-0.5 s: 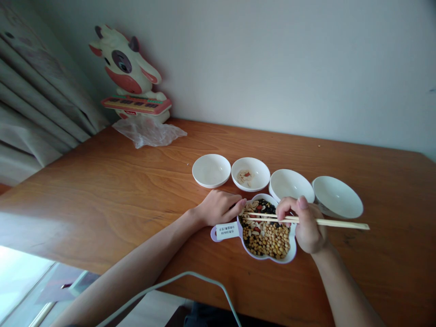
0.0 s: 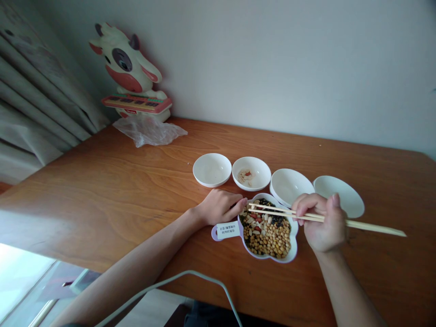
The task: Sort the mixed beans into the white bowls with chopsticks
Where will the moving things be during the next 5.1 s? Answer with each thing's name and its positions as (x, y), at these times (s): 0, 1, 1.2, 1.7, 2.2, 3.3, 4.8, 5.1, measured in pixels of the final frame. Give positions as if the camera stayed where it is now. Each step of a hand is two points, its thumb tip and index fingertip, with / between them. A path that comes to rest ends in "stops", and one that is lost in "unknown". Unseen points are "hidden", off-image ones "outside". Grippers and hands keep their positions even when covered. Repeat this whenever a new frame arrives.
pair of wooden chopsticks: (323, 220) (329, 215) (330, 216) (320, 216) (308, 222) (305, 221) (310, 228) (313, 228)
pale peanut piece: (252, 206) (266, 182) hidden hidden hidden hidden hidden hidden
right hand: (337, 196)/(299, 218) (353, 196)/(303, 201) (351, 195)/(302, 200) (343, 196)/(295, 216) (326, 205)/(282, 223) (321, 202)/(281, 222) (310, 212)/(282, 227) (316, 211)/(284, 224)

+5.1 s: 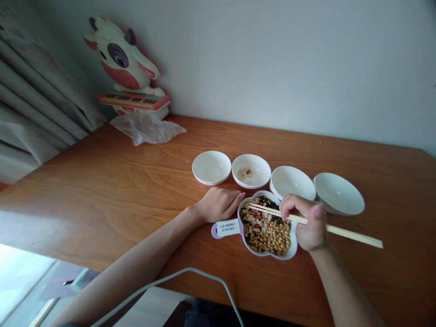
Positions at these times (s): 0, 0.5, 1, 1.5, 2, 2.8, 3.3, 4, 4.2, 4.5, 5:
pair of wooden chopsticks: (314, 224) (311, 220) (313, 220) (314, 219) (349, 225) (338, 215) (339, 217) (326, 214) (327, 214) (326, 214) (338, 213)
pale peanut piece: hidden hidden hidden (251, 210) (269, 183) hidden hidden hidden hidden hidden hidden
right hand: (317, 208)/(284, 221) (320, 203)/(285, 220) (317, 202)/(287, 222) (316, 200)/(287, 222) (386, 209)/(322, 213) (373, 198)/(313, 208) (353, 198)/(308, 216) (341, 196)/(299, 214) (335, 195)/(298, 214) (329, 195)/(298, 215) (361, 194)/(309, 213)

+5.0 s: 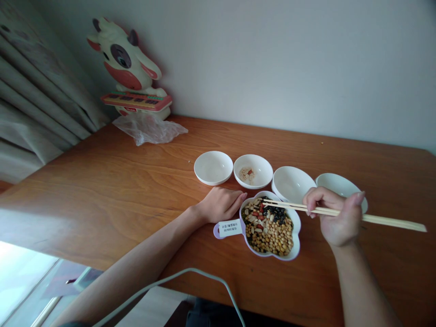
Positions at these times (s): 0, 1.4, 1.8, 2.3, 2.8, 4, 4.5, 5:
pair of wooden chopsticks: (342, 214) (336, 213) (334, 212) (331, 212) (326, 213) (329, 214) stops
right hand: (365, 194)/(312, 214) (343, 192)/(305, 213) (355, 192)/(307, 214) (334, 191)/(303, 214) (335, 193)/(301, 214) (325, 194)/(301, 214) (332, 193)/(302, 215) (328, 193)/(295, 216)

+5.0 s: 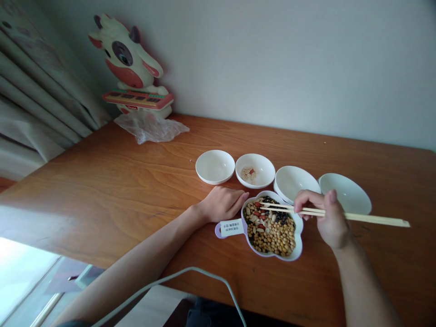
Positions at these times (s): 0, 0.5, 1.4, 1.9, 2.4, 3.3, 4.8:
pair of wooden chopsticks: (333, 214) (331, 214) (333, 214) (338, 215) (352, 218) (339, 216) (339, 216)
red-skinned peanut: hidden (263, 205) (264, 205) (265, 204) (272, 185) (269, 181) (247, 175)
right hand: (332, 193)/(297, 216) (332, 194)/(298, 215) (334, 193)/(299, 215) (341, 193)/(303, 216) (385, 198)/(318, 206) (357, 194)/(305, 201) (353, 191)/(307, 214)

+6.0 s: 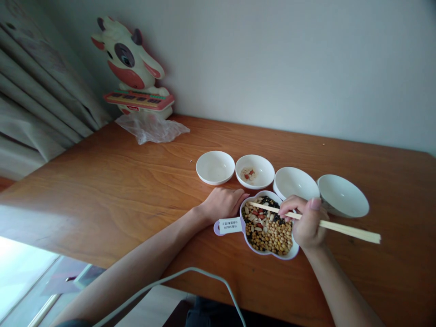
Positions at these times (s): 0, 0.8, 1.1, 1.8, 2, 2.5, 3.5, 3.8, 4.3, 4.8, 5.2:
pair of wooden chopsticks: (313, 221) (329, 215) (323, 215) (333, 214) (346, 215) (340, 210) (341, 218) (343, 219) (335, 217) (332, 215) (346, 216)
red-skinned peanut: hidden hidden hidden (260, 207) (268, 191) (270, 182) (252, 176) hidden hidden hidden hidden
right hand: (314, 202)/(281, 217) (342, 192)/(299, 216) (335, 194)/(294, 219) (343, 191)/(303, 215) (372, 193)/(314, 207) (365, 190)/(309, 198) (347, 195)/(302, 215) (349, 199)/(307, 218) (342, 198)/(299, 216) (335, 195)/(297, 215) (365, 195)/(308, 211)

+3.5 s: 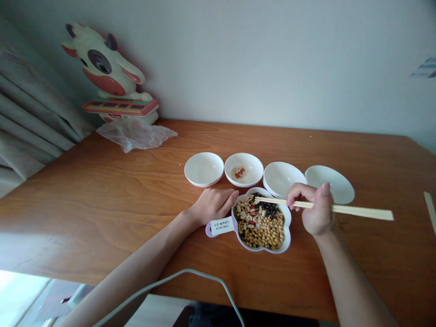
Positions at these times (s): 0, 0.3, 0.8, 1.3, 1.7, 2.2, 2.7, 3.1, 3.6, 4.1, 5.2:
pair of wooden chopsticks: (324, 207) (326, 208) (319, 206) (316, 205) (328, 205) (322, 208) (317, 204) (316, 203) (315, 208) (313, 210) (326, 207)
pale peanut piece: hidden hidden hidden (256, 200) (258, 196) (257, 180) (256, 176) hidden hidden hidden hidden
right hand: (327, 185)/(290, 207) (329, 188)/(294, 210) (323, 188)/(287, 209) (316, 185)/(285, 208) (343, 183)/(294, 204) (339, 187)/(292, 198) (333, 183)/(288, 192) (329, 181)/(288, 201) (322, 189)/(285, 211) (315, 194)/(283, 211) (344, 184)/(294, 206)

